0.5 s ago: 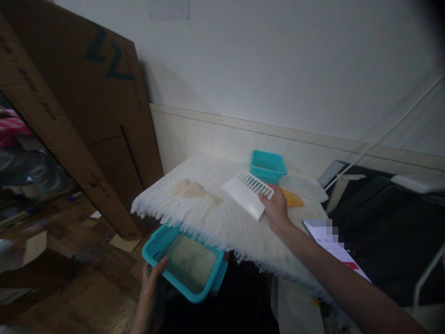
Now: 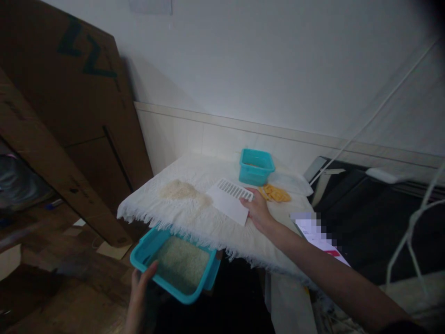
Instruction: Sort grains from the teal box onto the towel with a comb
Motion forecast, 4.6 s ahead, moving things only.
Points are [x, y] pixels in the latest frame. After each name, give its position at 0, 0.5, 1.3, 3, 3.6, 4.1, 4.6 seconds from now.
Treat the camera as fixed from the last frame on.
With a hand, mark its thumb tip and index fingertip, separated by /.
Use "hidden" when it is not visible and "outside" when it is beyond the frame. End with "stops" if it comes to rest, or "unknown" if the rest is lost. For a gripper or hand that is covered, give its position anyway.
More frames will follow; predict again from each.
teal plastic box with rice: [176, 264] [176, 263] [168, 261] hidden [156, 252] [155, 252] [152, 250]
white plastic comb scraper: [230, 200] [216, 223] [216, 202] [213, 188] [203, 202] [196, 206] [185, 191]
pile of rice grains: [179, 191] [179, 191] [179, 191] [179, 191] [174, 193] [171, 196] [168, 194]
right hand: [239, 197]/[245, 190] [227, 219]/[230, 206] [224, 200]/[230, 191] [219, 189]/[228, 180] [210, 198]/[217, 190] [204, 203]/[211, 194] [194, 193]/[198, 181]

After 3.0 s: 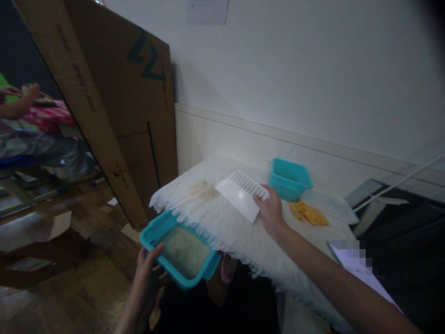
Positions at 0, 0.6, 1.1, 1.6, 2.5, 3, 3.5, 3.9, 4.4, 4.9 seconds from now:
teal plastic box with rice: hidden [179, 246] [178, 245] [176, 243] [177, 242] [180, 243] [182, 246] [179, 246] [167, 236] [172, 239]
white plastic comb scraper: [242, 194] [230, 206] [223, 209] [216, 192] [225, 182] [217, 200] [192, 233] [218, 190] [189, 189] [174, 206]
pile of rice grains: [202, 190] [200, 191] [198, 194] [197, 192] [202, 189] [199, 192] [196, 193] [196, 193] [195, 201] [195, 191]
right hand: [250, 196]/[258, 188] [239, 203]/[246, 196] [233, 208]/[239, 199] [225, 196]/[229, 184] [236, 192]/[230, 183] [237, 214]/[228, 204] [228, 257]/[214, 246] [233, 196]/[227, 185] [207, 198]/[197, 187] [202, 218]/[186, 206]

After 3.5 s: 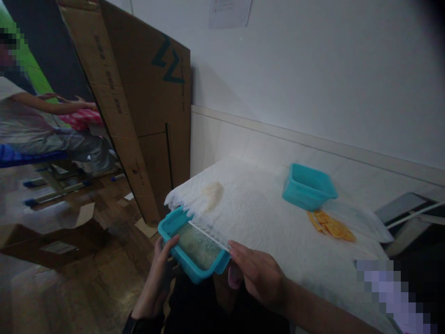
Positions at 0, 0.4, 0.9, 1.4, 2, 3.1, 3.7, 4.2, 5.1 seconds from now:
teal plastic box with rice: [194, 246] [191, 245] [180, 235] [185, 238] stops
white plastic comb scraper: [209, 236] [235, 193] [204, 190] [190, 206] [188, 209] [212, 189] [197, 209] [220, 184] [206, 188]
pile of rice grains: [213, 195] [213, 195] [211, 203] [211, 192] [211, 192] [208, 204] [212, 191] [212, 191] [205, 201]
left hand: [178, 233]/[169, 233] [174, 233]/[168, 233] [165, 224]/[160, 224] [167, 228]/[165, 226] stops
right hand: [244, 265]/[232, 252] [249, 201]/[245, 189] [222, 200]/[213, 189] [217, 220]/[204, 208] [218, 225]/[205, 214] [225, 199]/[218, 187] [219, 221]/[206, 210] [232, 193]/[227, 182] [223, 198]/[213, 188]

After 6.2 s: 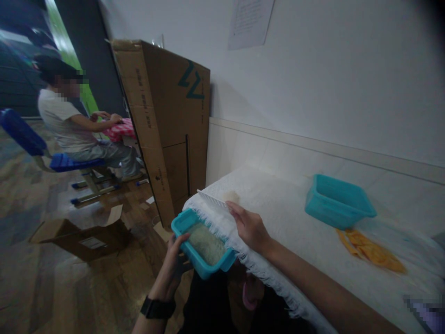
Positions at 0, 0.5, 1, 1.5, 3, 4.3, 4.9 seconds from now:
white plastic comb scraper: [214, 205] [245, 188] [236, 185] [226, 204] [266, 223] [251, 235] [248, 212]
pile of rice grains: [232, 197] [232, 197] [232, 197] [222, 208] [221, 214] [215, 217] [211, 209]
right hand: [235, 214]/[224, 202] [257, 195]/[260, 185] [248, 194]/[243, 188] [242, 209]/[234, 207] [277, 224]/[287, 216] [262, 232]/[268, 222] [258, 211]/[266, 204]

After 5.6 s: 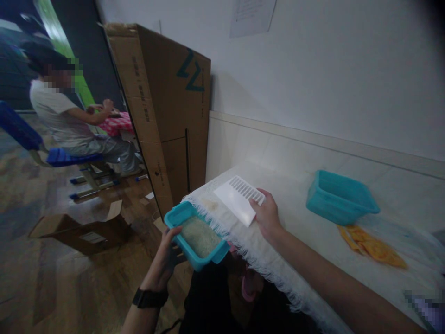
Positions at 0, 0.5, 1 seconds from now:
white plastic comb scraper: [238, 198] [221, 213] [226, 206]
right hand: [248, 198]/[257, 191] [234, 209]/[239, 198] [237, 203]/[244, 193]

